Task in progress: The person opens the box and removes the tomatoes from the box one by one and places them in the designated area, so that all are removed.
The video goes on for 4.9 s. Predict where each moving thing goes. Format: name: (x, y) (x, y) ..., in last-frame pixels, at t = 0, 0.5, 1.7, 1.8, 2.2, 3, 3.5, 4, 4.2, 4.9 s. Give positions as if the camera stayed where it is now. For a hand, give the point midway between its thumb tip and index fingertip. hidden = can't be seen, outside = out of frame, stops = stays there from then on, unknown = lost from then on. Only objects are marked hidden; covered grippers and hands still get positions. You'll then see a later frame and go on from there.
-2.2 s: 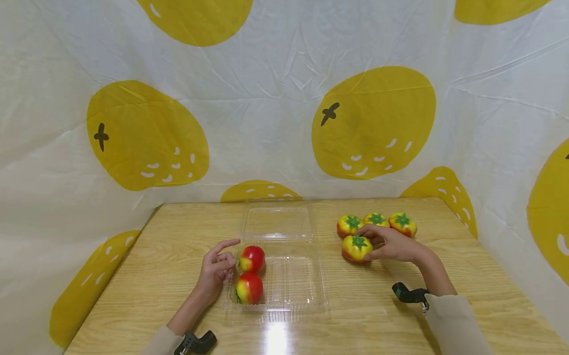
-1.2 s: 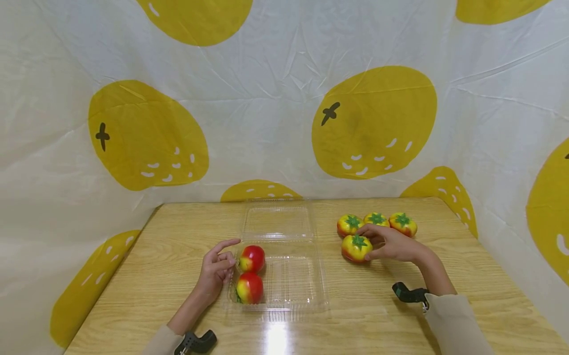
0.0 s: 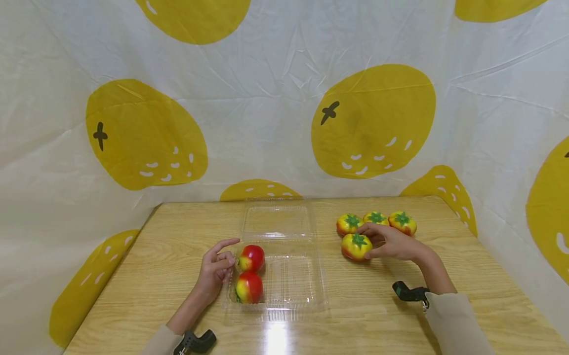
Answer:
right hand: (367, 247) (367, 247) (377, 232) (376, 230) (370, 225) (346, 226) (315, 227) (279, 234) (268, 240) (253, 255)

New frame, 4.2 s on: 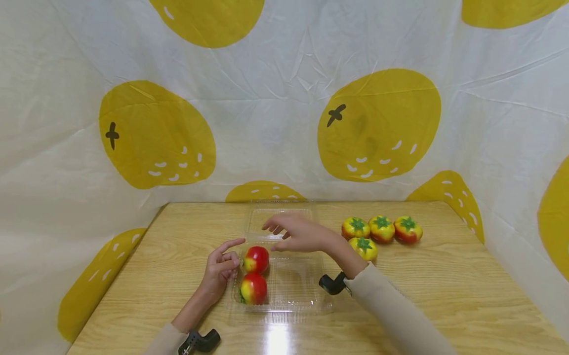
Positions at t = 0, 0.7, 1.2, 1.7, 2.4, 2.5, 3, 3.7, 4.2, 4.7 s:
red and yellow tomato: (256, 260) (256, 260) (256, 261) (256, 259) (256, 256) (257, 255) (260, 250) (263, 246) (269, 244) (280, 239)
right hand: (272, 240) (258, 255) (258, 260) (258, 260) (258, 255) (258, 255) (260, 252) (267, 249) (274, 247) (282, 241)

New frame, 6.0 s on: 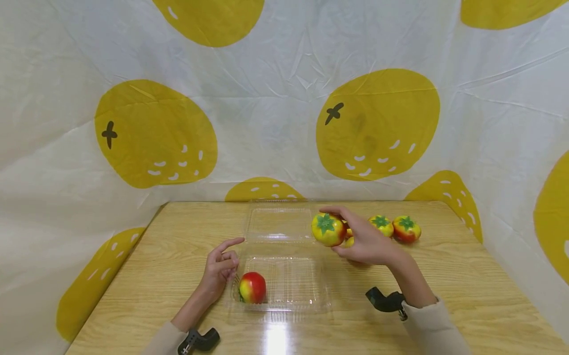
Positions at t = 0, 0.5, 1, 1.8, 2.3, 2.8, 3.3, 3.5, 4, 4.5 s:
red and yellow tomato: (329, 229) (351, 228) (369, 226) (388, 226) (393, 232) (395, 238) (393, 242) stops
right hand: (332, 231) (355, 230) (373, 227) (390, 228) (395, 232) (398, 237) (397, 242) (398, 243) stops

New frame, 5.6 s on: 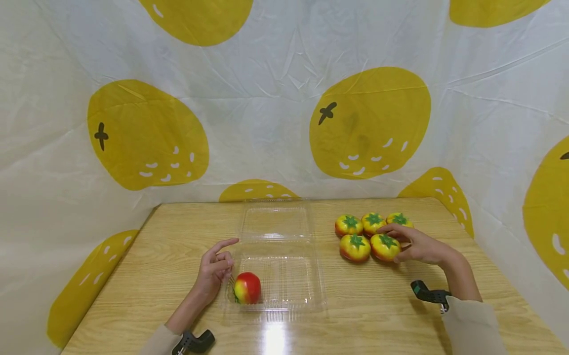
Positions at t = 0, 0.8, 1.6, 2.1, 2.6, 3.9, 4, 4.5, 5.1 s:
right hand: (392, 248) (393, 249) (393, 248) (393, 247) (394, 246) (390, 227) (387, 226) (376, 223) (358, 225)

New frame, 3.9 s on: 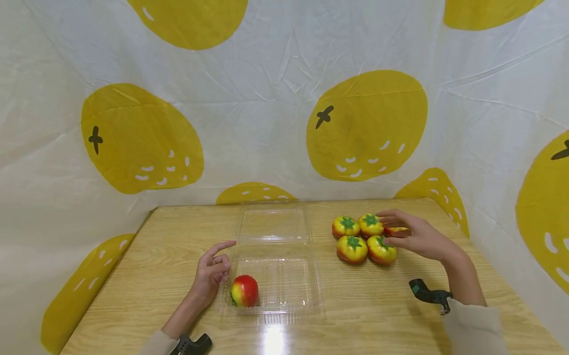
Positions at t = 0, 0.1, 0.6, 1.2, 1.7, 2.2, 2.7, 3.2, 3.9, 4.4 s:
right hand: (386, 229) (384, 228) (373, 225) (355, 227) (340, 233) (315, 238) (288, 246) (268, 255) (250, 271) (245, 283)

